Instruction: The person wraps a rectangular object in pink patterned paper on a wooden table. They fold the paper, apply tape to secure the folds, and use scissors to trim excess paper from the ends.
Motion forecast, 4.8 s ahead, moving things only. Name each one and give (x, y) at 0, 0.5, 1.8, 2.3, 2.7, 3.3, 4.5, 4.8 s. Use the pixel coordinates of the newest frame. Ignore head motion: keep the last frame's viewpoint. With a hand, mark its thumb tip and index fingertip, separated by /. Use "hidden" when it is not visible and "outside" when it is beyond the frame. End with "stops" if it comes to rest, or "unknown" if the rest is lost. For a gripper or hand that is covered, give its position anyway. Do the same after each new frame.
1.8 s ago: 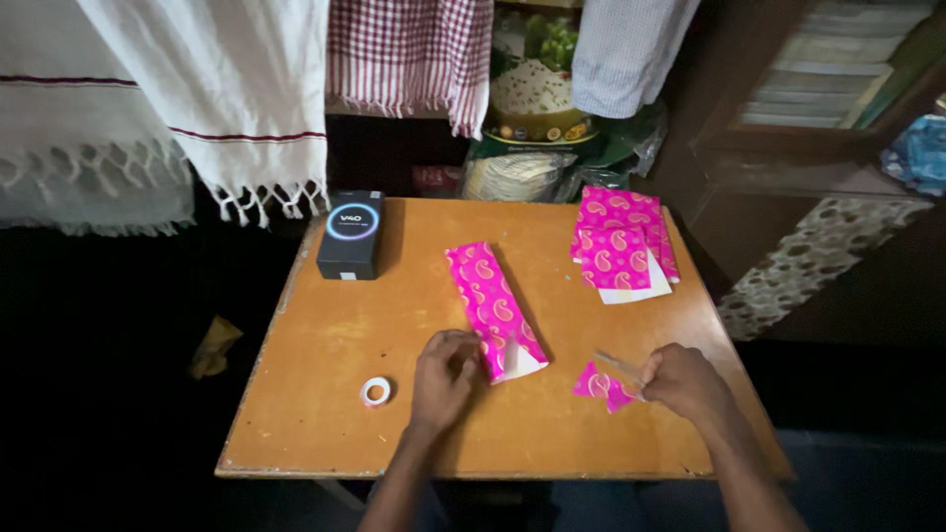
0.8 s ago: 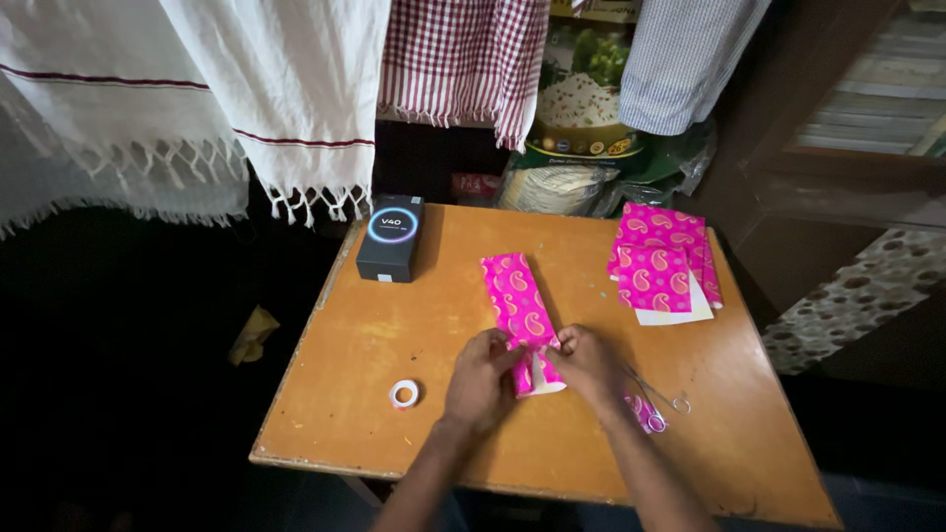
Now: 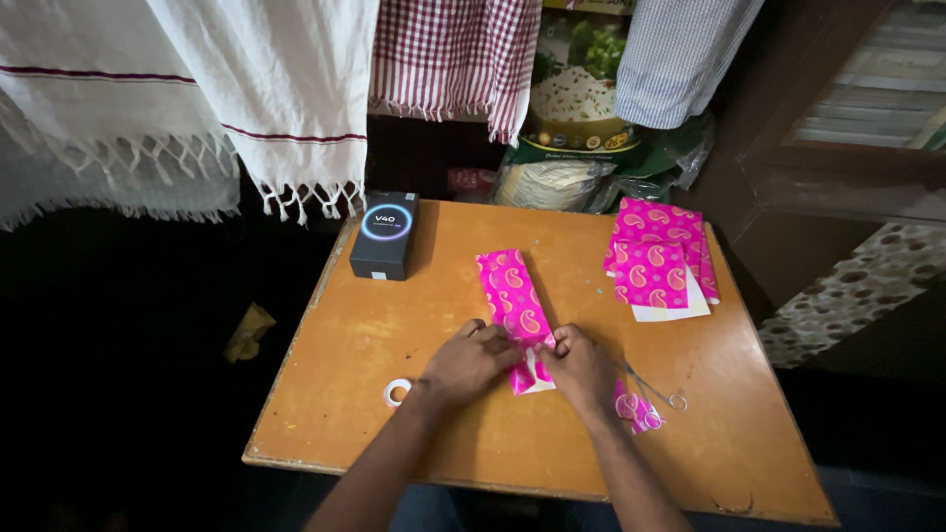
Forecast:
left hand: (507, 373)/(518, 355) (499, 380)/(516, 363) (499, 381)/(509, 366) (499, 390)/(514, 366) (503, 391)/(521, 365) (508, 388)/(517, 372) stops
right hand: (537, 350)/(552, 347) (541, 350)/(554, 346) (556, 372)/(545, 363) (544, 375)/(544, 356) (549, 373)/(550, 346) (540, 362)/(544, 351) (548, 370)/(539, 359) (544, 368)/(536, 355)

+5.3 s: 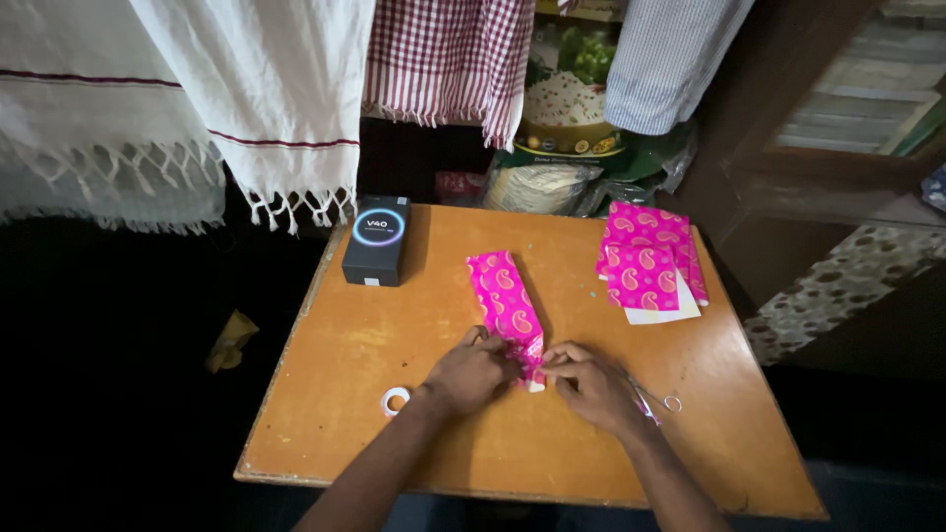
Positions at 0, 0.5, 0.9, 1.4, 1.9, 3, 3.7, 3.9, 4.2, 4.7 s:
left hand: (513, 388)/(516, 380) (512, 367)/(513, 365) (515, 368)/(518, 338) (507, 338)/(508, 336) (510, 325)/(504, 323) (509, 330)/(480, 257) (480, 344)/(484, 340) (485, 349)/(488, 342) (490, 352)/(486, 345) (475, 359)/(479, 344)
right hand: (559, 381)/(542, 373) (546, 369)/(541, 363) (543, 348)/(544, 340) (540, 345)/(541, 333) (535, 336)/(539, 327) (530, 328)/(539, 312) (531, 322)/(533, 315) (530, 322)/(532, 315) (525, 322)/(529, 316) (551, 377)/(542, 375)

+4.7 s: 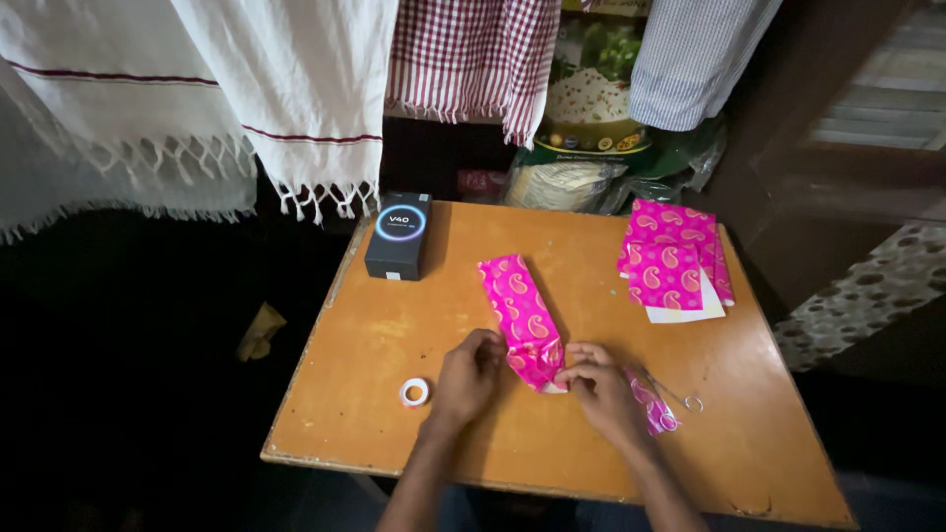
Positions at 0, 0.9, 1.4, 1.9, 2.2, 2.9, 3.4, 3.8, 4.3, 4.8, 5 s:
small metal scissors: (665, 393) (665, 393) (665, 393) (665, 393) (665, 393) (665, 393) (665, 395) (641, 380) (581, 389) (614, 410) (595, 432)
left hand: (491, 356)/(495, 342) (510, 353)/(506, 345) (520, 392)/(515, 367) (524, 385)/(536, 369) (480, 385)/(492, 364) (405, 399)/(411, 375) (587, 409)/(591, 392) (615, 402)/(603, 379) (587, 382)/(594, 372) (568, 396)/(573, 379) (555, 401)/(554, 394)
right hand: (567, 376)/(559, 374) (551, 359)/(558, 347) (545, 377)/(553, 336) (560, 409)/(552, 386) (578, 372)/(565, 358) (489, 406)/(482, 395) (688, 404)/(687, 397) (654, 389)/(657, 377) (619, 402)/(599, 398) (631, 427)/(618, 430) (615, 444)/(606, 458)

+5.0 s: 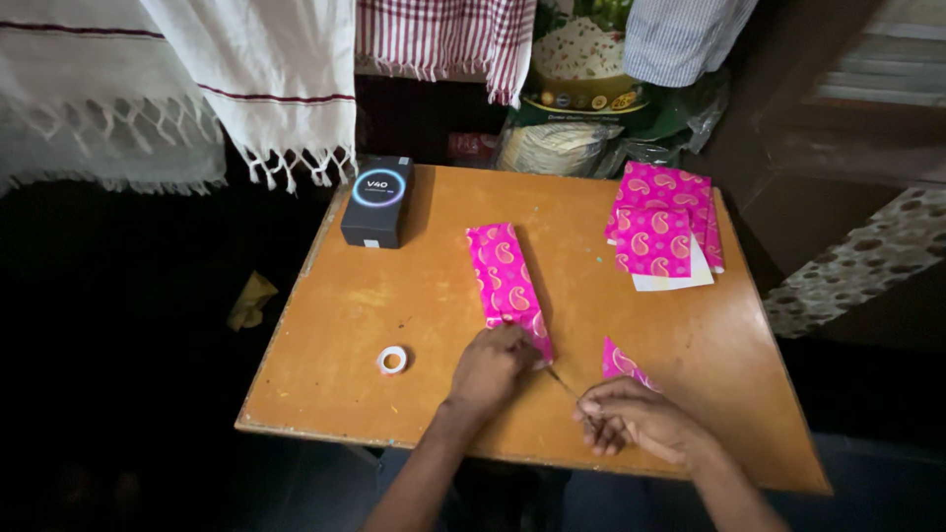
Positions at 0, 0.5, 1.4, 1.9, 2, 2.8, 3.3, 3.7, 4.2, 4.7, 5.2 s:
small metal scissors: (573, 396) (560, 389) (557, 378) (552, 371) (552, 371) (683, 341) (542, 404) (541, 399) (544, 396) (528, 389) (535, 390)
left hand: (532, 366)/(532, 360) (518, 366)/(526, 355) (517, 370)/(527, 353) (518, 366)/(525, 354) (517, 366)/(525, 355) (605, 380)/(622, 367) (496, 343)/(517, 330) (503, 344)/(529, 328) (515, 345)/(519, 340) (523, 339)/(528, 340) (539, 339)/(542, 341)
right hand: (593, 407)/(584, 421) (572, 397)/(566, 413) (557, 386)/(556, 392) (551, 378)/(551, 383) (550, 375)/(550, 382) (690, 358)/(675, 354) (550, 411)/(541, 423) (546, 410)/(540, 417) (546, 412)/(545, 417) (526, 402)/(532, 418) (533, 397)/(536, 406)

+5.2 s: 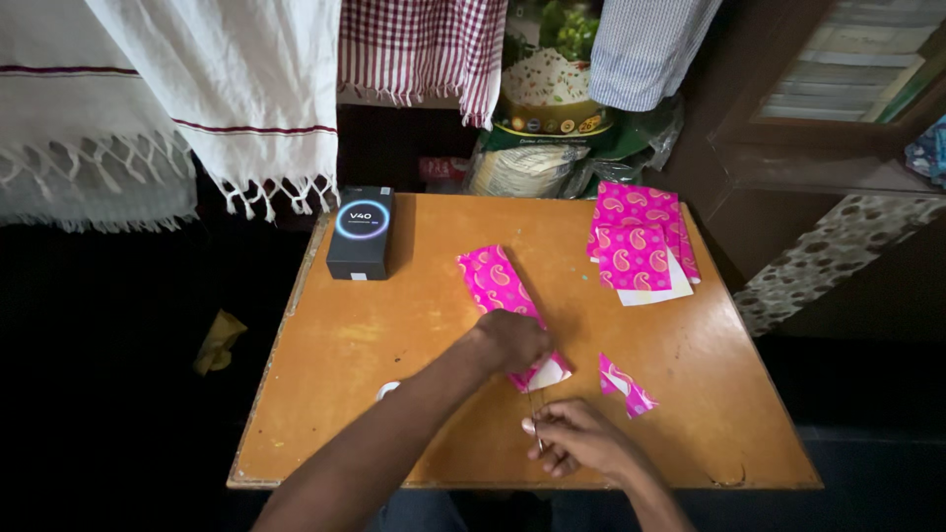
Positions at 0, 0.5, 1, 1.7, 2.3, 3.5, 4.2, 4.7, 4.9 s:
small metal scissors: (534, 415) (533, 412) (530, 404) (524, 393) (517, 392) (528, 387) (531, 385) (534, 410) (572, 401)
left hand: (531, 362)/(533, 364) (530, 356)/(538, 363) (530, 353)/(536, 359) (527, 356)/(529, 362) (527, 344)/(534, 351) (552, 333)/(558, 333) (555, 337)/(559, 333) (557, 295)/(562, 296) (551, 294)/(559, 293)
right hand: (531, 422)/(533, 430) (531, 421)/(534, 433) (524, 413)/(528, 423) (519, 402)/(521, 409) (515, 391)/(516, 403) (523, 393)/(525, 404) (524, 384)/(523, 390) (531, 410)/(529, 415) (585, 425)/(580, 422)

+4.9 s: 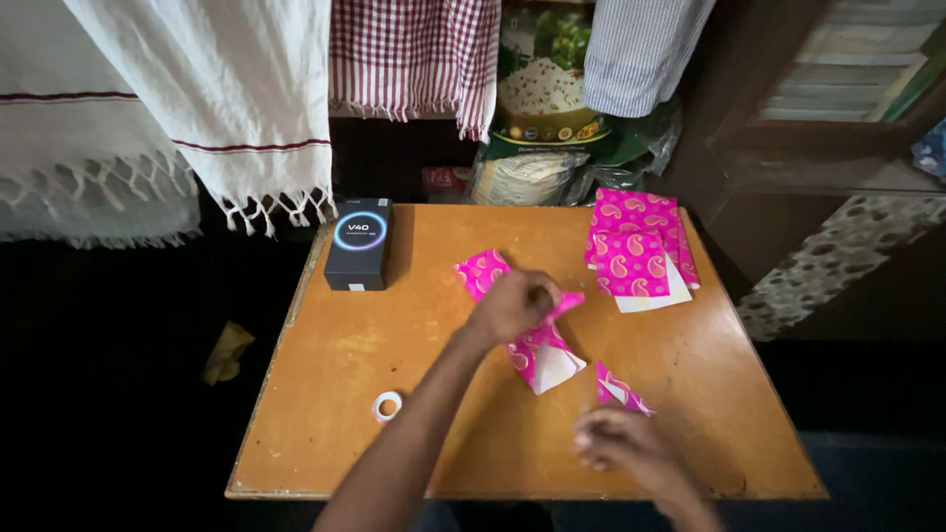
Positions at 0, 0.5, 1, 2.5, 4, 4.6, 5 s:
long package wrapped in pink paisley paper: (516, 318) (516, 318) (509, 317) (516, 331) (508, 340) (510, 337) (496, 337)
small metal scissors: (571, 410) (665, 387) (558, 339) (500, 337) (498, 433) (481, 421) (466, 410)
small pink paper scrap: (566, 304) (614, 393) stops
left hand: (547, 303)/(556, 301) (591, 343)/(596, 339) (512, 348)/(513, 337) (461, 381)/(456, 375) (458, 387)/(410, 344) (444, 378)/(400, 335) (436, 383)/(408, 346)
right hand: (584, 434)/(579, 431) (660, 406)/(659, 393) (550, 350)/(553, 344) (504, 360)/(499, 338) (511, 434)/(503, 456) (495, 423)/(484, 446) (478, 413)/(466, 432)

